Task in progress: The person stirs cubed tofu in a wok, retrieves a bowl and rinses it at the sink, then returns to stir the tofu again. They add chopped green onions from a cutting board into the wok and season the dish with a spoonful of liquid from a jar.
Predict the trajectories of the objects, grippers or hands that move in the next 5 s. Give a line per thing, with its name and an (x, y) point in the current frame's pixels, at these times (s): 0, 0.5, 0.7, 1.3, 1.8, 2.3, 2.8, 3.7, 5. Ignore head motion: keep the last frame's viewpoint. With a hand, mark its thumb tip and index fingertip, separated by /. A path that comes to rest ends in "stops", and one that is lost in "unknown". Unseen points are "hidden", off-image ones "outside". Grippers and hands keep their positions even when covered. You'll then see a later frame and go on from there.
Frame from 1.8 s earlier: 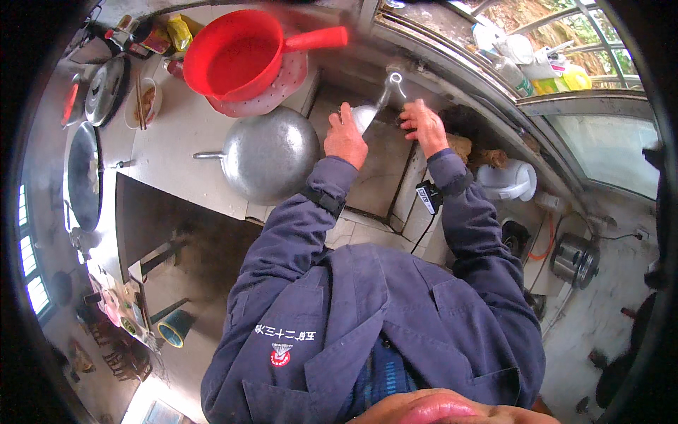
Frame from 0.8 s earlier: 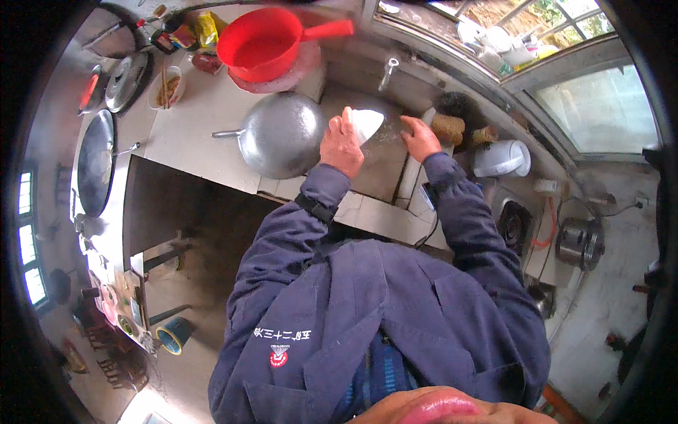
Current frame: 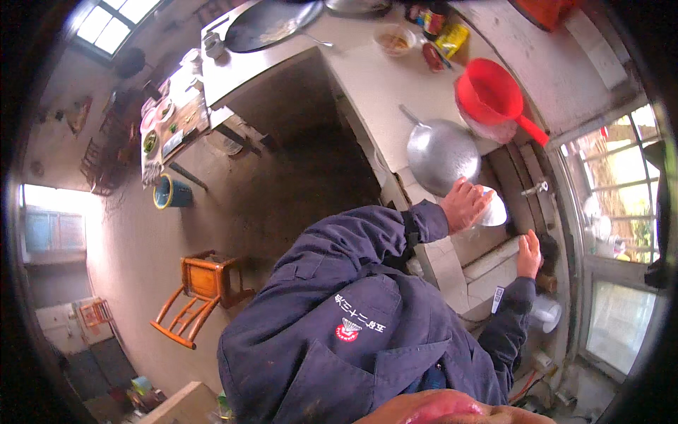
white bowl with blue pattern: (493, 209) (274, 146) (219, 181) (205, 227) (202, 130) (214, 73) stops
long metal spatula: (311, 38) (311, 38) (311, 38) (311, 38) (311, 38) (313, 38) (306, 33) (295, 17) (298, 8)
left hand: (479, 208)/(491, 191) (282, 159)/(273, 140) (229, 190)/(221, 178) (213, 239)/(204, 231) (205, 150)/(199, 148) (215, 88)/(217, 89) (204, 90)/(206, 94) (211, 99)/(205, 107) (212, 99)/(206, 109)
right hand: (521, 238)/(529, 230) (399, 196)/(401, 191) (338, 156)/(337, 149) (307, 127)/(314, 126) (320, 87)/(324, 89) (343, 56)/(346, 49) (335, 48)/(338, 46) (309, 18)/(314, 20) (304, 12)/(310, 13)

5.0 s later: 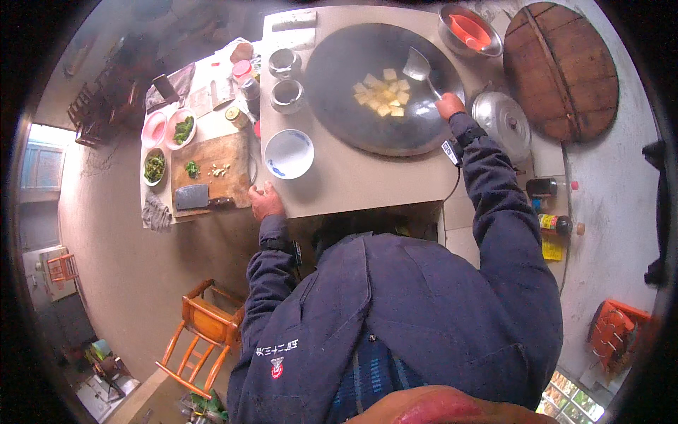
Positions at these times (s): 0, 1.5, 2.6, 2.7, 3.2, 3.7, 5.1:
long metal spatula: (429, 82) (414, 95) (409, 92) (413, 92) (402, 87) (415, 109) (413, 109)
right hand: (438, 102)/(441, 103) (419, 112)/(421, 118) (419, 110)/(422, 111) (422, 110)/(426, 112) (411, 102)/(413, 107) (427, 129)/(430, 128) (429, 128)/(431, 125)

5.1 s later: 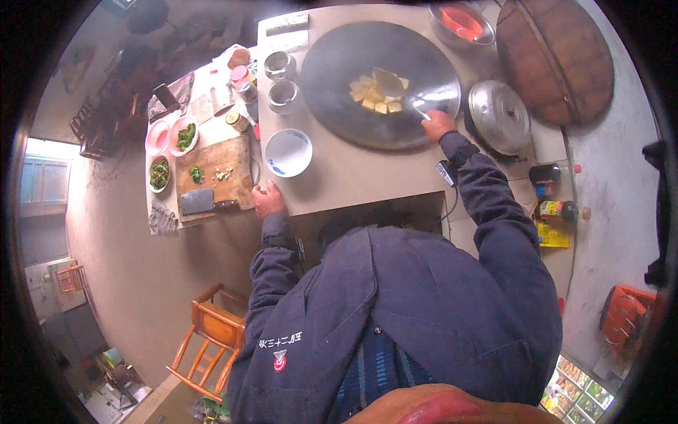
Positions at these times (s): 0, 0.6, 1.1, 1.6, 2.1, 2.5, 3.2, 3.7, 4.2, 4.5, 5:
long metal spatula: (410, 103) (426, 102) (423, 149) (426, 158) stops
cleaver with dark handle: (202, 202) (202, 202) (202, 202) (202, 202) (202, 202) (202, 202) (222, 176) (239, 179) (230, 190) (226, 194) (228, 209)
left hand: (269, 181)/(257, 187) (270, 181)/(257, 187) (271, 177)/(257, 183) (255, 256)/(247, 257) (268, 312)/(267, 315) (240, 295)/(243, 295) (193, 220)/(193, 215) (232, 178)/(219, 164) (229, 179)/(217, 166) (224, 183)/(213, 170) (220, 193)/(209, 176)
right hand: (427, 120)/(428, 118) (439, 124)/(441, 122) (453, 187)/(453, 180) (441, 214)/(446, 199) (312, 272)/(312, 262) (233, 225)/(230, 213) (241, 209)/(244, 209) (253, 206)/(257, 214) (235, 217)/(240, 224) (232, 221)/(237, 228) (235, 239)/(240, 247)

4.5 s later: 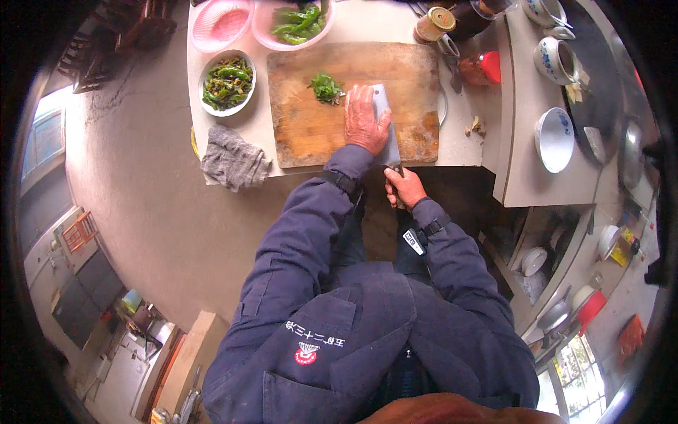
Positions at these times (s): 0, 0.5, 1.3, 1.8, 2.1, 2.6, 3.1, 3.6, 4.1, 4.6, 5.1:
cleaver with dark handle: (386, 129) (443, 177) (611, 245) (630, 180) (627, 159) (626, 187) (621, 202) (620, 213) (619, 223) (616, 226) (594, 191)
left hand: (389, 113)/(372, 88) (462, 162)/(458, 129) (618, 207)/(624, 203) (624, 144)/(628, 142) (608, 95)/(611, 86) (593, 160)/(593, 153) (571, 159)/(567, 154) (575, 161)/(571, 156) (598, 122)/(605, 108) (609, 108)/(605, 99) (587, 252)/(588, 231)
right hand: (387, 171)/(389, 181) (433, 220)/(432, 229) (593, 264)/(586, 267) (615, 205)/(610, 209) (615, 185)/(610, 189) (611, 216)/(607, 217) (605, 233)/(601, 232) (603, 242)/(599, 242) (600, 250)/(597, 250) (596, 256)/(594, 255) (582, 248)/(588, 232)

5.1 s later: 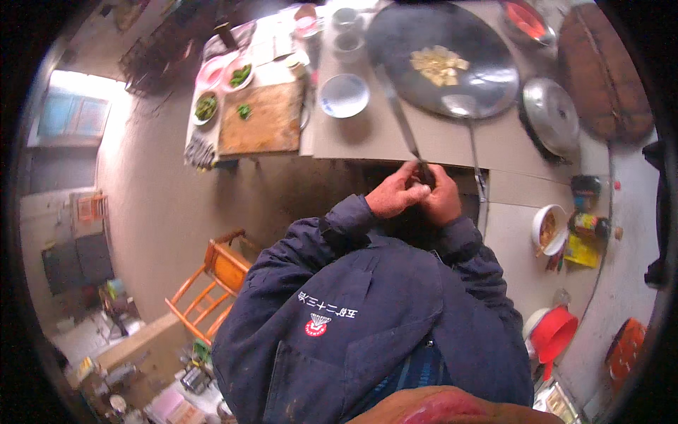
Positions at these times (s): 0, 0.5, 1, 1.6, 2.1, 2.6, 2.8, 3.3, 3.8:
cleaver with dark handle: (398, 117) (264, 121) (277, 115) stops
small metal spoon: hidden hidden (340, 22) (354, 25) (350, 19) (351, 19) stops
left hand: (421, 186)/(424, 168) (281, 148)/(278, 149) (286, 138)/(277, 142) (268, 173)/(263, 171) (270, 204)/(268, 205) (266, 205)/(265, 209) (267, 206)/(267, 210) (267, 201)/(265, 205) (266, 197)/(266, 201)
right hand: (417, 186)/(422, 168) (367, 138)/(366, 139) (368, 25)/(375, 33) (364, 25)/(376, 29) (362, 17)/(370, 18) (363, 19)/(370, 19) (365, 19)/(372, 21) (377, 19)/(380, 24) (379, 21)/(382, 26)

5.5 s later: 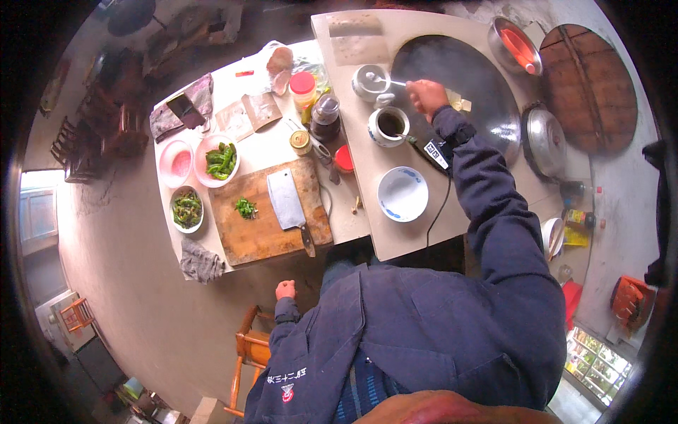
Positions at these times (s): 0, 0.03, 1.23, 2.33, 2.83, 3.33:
small metal spoon: (387, 81) (388, 81) (458, 92) (483, 106) (437, 88) (380, 81)
left hand: (291, 280)/(291, 282) (291, 279)/(290, 282) (292, 268)/(292, 271) (286, 262)/(285, 266) (291, 262)/(288, 266) (293, 276)/(293, 278)
right hand: (408, 83)/(410, 91) (409, 84)/(411, 91) (474, 105)/(473, 111) (493, 118)/(492, 122) (460, 96)/(460, 104) (388, 76)/(392, 78)

